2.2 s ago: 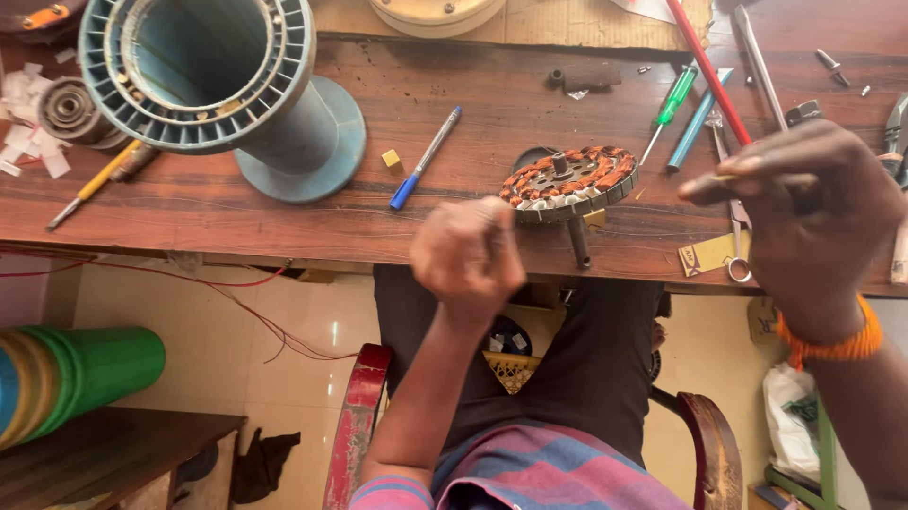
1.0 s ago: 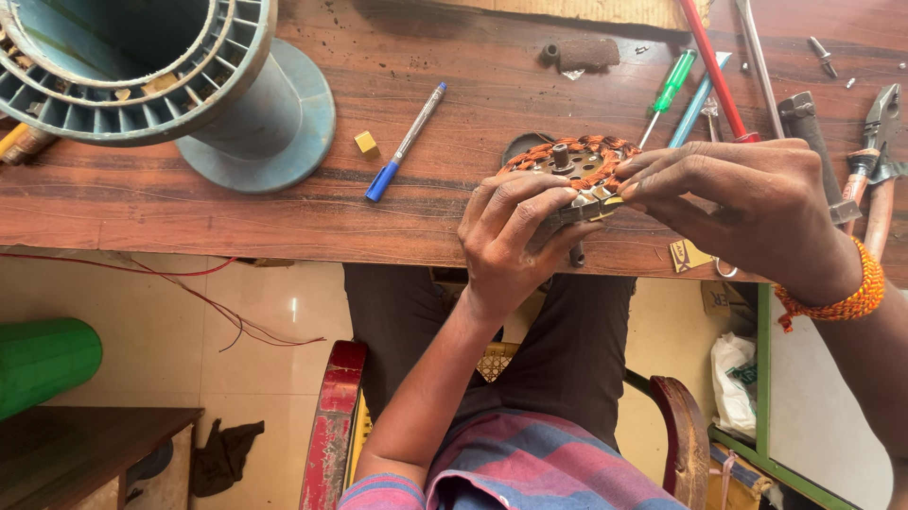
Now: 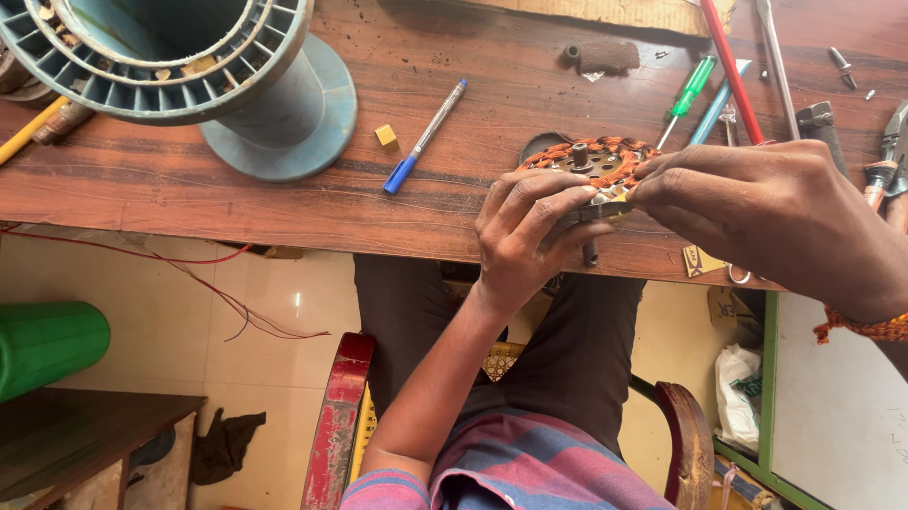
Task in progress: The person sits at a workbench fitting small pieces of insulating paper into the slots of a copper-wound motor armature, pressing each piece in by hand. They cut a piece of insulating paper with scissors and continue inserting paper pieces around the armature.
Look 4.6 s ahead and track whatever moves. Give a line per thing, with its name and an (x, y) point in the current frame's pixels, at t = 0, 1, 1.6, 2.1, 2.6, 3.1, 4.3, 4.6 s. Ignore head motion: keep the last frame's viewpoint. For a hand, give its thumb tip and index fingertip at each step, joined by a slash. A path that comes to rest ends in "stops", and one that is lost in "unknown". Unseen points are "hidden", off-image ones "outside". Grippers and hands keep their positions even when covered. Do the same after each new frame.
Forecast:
small yellow insulating paper piece: (616, 201) (613, 195) (612, 196) hidden hidden hidden (623, 214) (628, 220)
left hand: (606, 221)/(589, 189) (599, 213)/(591, 187) (600, 215)/(589, 190) (603, 216)/(592, 189) (597, 210)/(583, 182) (588, 212)/(603, 181) (596, 233)/(604, 193) (613, 238)/(619, 202)
right hand: (659, 215)/(645, 192) (670, 225)/(621, 194) (683, 236)/(627, 196) (704, 227)/(612, 188) (670, 223)/(606, 179) (673, 220)/(630, 179) (726, 268)/(720, 267) (761, 300)/(750, 277)

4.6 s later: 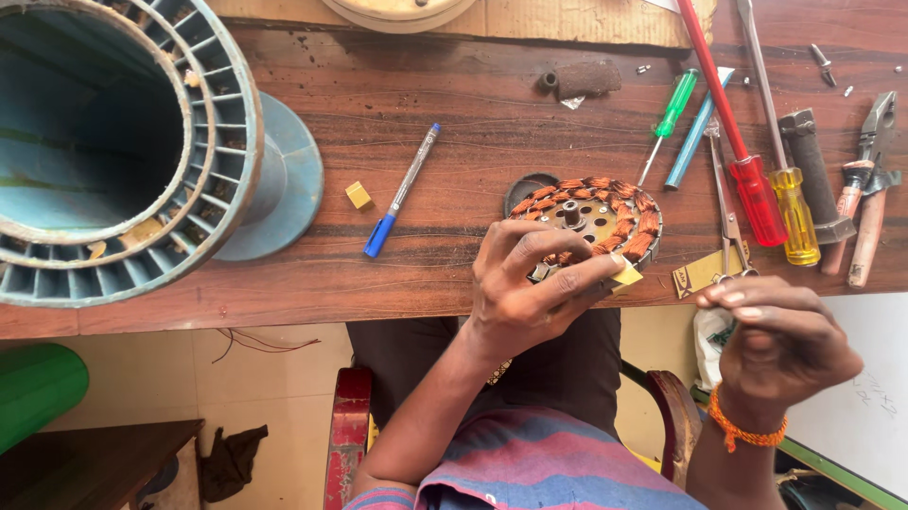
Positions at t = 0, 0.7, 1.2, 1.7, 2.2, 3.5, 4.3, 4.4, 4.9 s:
small yellow insulating paper piece: (624, 272) (606, 252) (608, 257) (611, 258) (595, 251) (621, 264) hidden hidden hidden
left hand: (608, 283)/(615, 261) (592, 261)/(595, 244) (617, 304)/(599, 251) (599, 262)/(594, 241) (582, 255)/(578, 242) (623, 275)/(614, 252) (589, 247)/(585, 228) (587, 254)/(582, 231) (571, 245)/(568, 229)
right hand: (755, 342)/(742, 310) (616, 269)/(635, 246) (630, 274)/(622, 246) (651, 277)/(647, 264) (712, 286)/(702, 273) (631, 297)/(646, 248) (604, 265)/(608, 238) (603, 263)/(610, 237) (667, 247)/(642, 232)

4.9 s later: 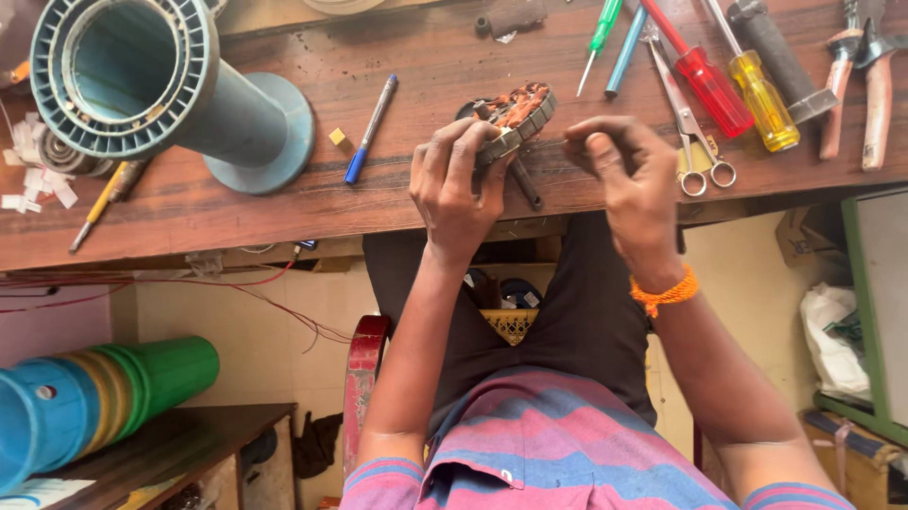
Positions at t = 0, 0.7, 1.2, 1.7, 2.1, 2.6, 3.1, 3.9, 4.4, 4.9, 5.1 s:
small yellow insulating paper piece: hidden (499, 131) (498, 128) (507, 126) (496, 123) (496, 123) (502, 117) (507, 116) (507, 117) (516, 124) hidden
left hand: (507, 149)/(487, 125) (501, 147)/(482, 126) (501, 148)/(481, 122) (506, 147)/(485, 115) (503, 186)/(516, 169) (531, 176)/(523, 164) (526, 166)/(524, 162) (523, 157)/(522, 154) (523, 176)/(513, 176) (513, 156)/(490, 121) (515, 154)/(494, 121)
right hand: (592, 133)/(578, 130) (541, 148)/(534, 133) (534, 179)/(519, 154) (529, 203)/(523, 196) (529, 207)/(518, 196) (543, 161)/(547, 148) (531, 140)/(543, 131) (529, 109)/(537, 101) (499, 76)/(509, 68) (498, 74)/(513, 76) (499, 78)/(518, 74)

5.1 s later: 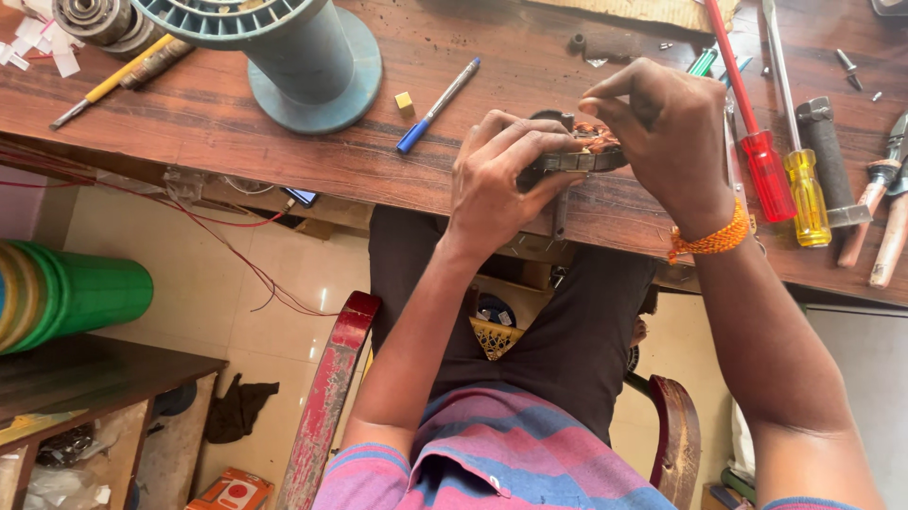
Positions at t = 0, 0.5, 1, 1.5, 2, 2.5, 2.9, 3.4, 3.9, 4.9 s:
small yellow insulating paper piece: hidden hidden hidden hidden (580, 154) (569, 161) (560, 163) hidden hidden hidden
left hand: (578, 177)/(572, 140) (590, 183)/(574, 135) (579, 195)/(580, 111) (576, 187)/(575, 142) (561, 177)/(560, 141) (550, 183)/(554, 146) (553, 201)/(549, 152) (548, 187)/(563, 157) (543, 184)/(553, 156) (569, 192)/(569, 154)
right hand: (585, 100)/(604, 103) (564, 136)/(579, 121) (567, 147)/(562, 132) (565, 162)/(577, 151) (543, 196)/(551, 197) (551, 201)/(556, 203) (572, 195)/(579, 197) (586, 197)/(592, 208) (585, 201)/(590, 205) (583, 128)/(606, 125)

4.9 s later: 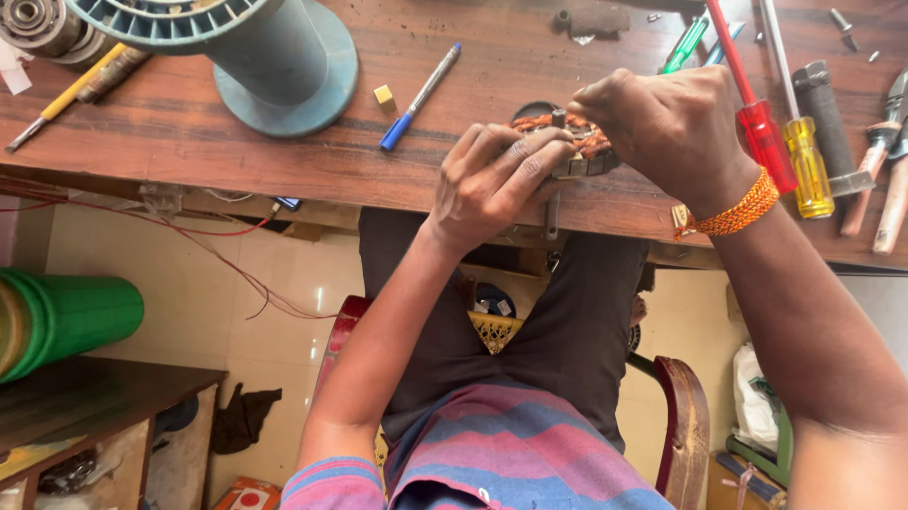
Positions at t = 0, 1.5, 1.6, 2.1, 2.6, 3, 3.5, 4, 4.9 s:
copper-wound motor armature: (567, 144) (564, 149) (564, 147) (567, 153) (565, 156) (555, 152) (548, 121) (555, 122) (556, 121)
small yellow insulating paper piece: hidden (571, 156) (571, 156) (564, 158) (548, 157) (538, 156) (548, 115) hidden hidden
left hand: (565, 178)/(564, 138) (547, 147)/(564, 130) (546, 143)/(566, 129) (554, 218)/(568, 149) (524, 195)/(552, 148) (537, 185)/(550, 133) (523, 145)/(548, 96) (557, 149)/(569, 104) (545, 159)/(560, 110)
right hand: (576, 109)/(600, 104) (553, 195)/(569, 198) (553, 193)/(568, 203) (559, 183)/(569, 187) (558, 183)/(561, 187) (577, 182)/(574, 194) (587, 178)/(583, 189) (631, 173)/(613, 186) (713, 130)/(672, 159)

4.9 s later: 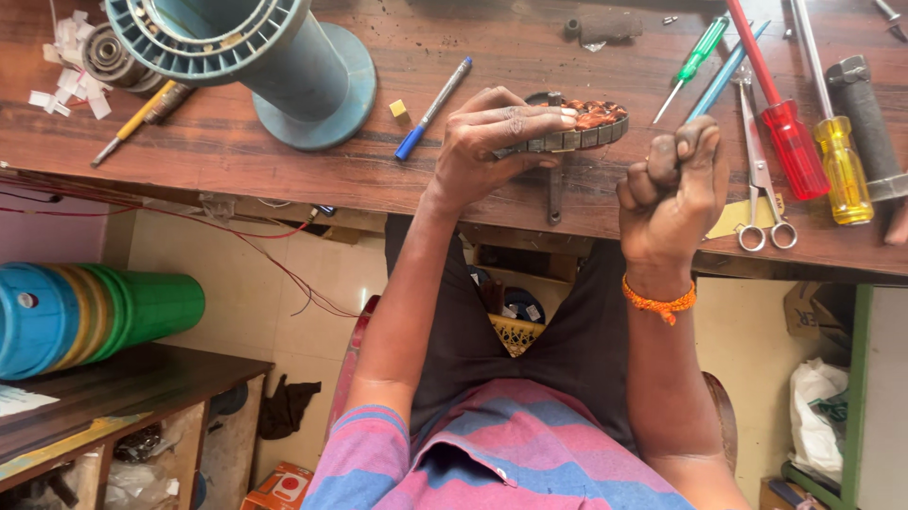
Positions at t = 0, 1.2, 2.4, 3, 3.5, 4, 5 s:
left hand: (555, 166)/(565, 117) (597, 152)/(585, 121) (562, 133)/(574, 113) (593, 154)/(595, 107) (551, 161)/(556, 123) (588, 161)/(578, 123) (572, 159)/(568, 123)
right hand: (728, 132)/(687, 163) outside/(681, 37) (635, 139)/(616, 175) (681, 130)/(662, 154) (724, 112)/(695, 151) (757, 138)/(718, 176) (628, 139)/(644, 141)

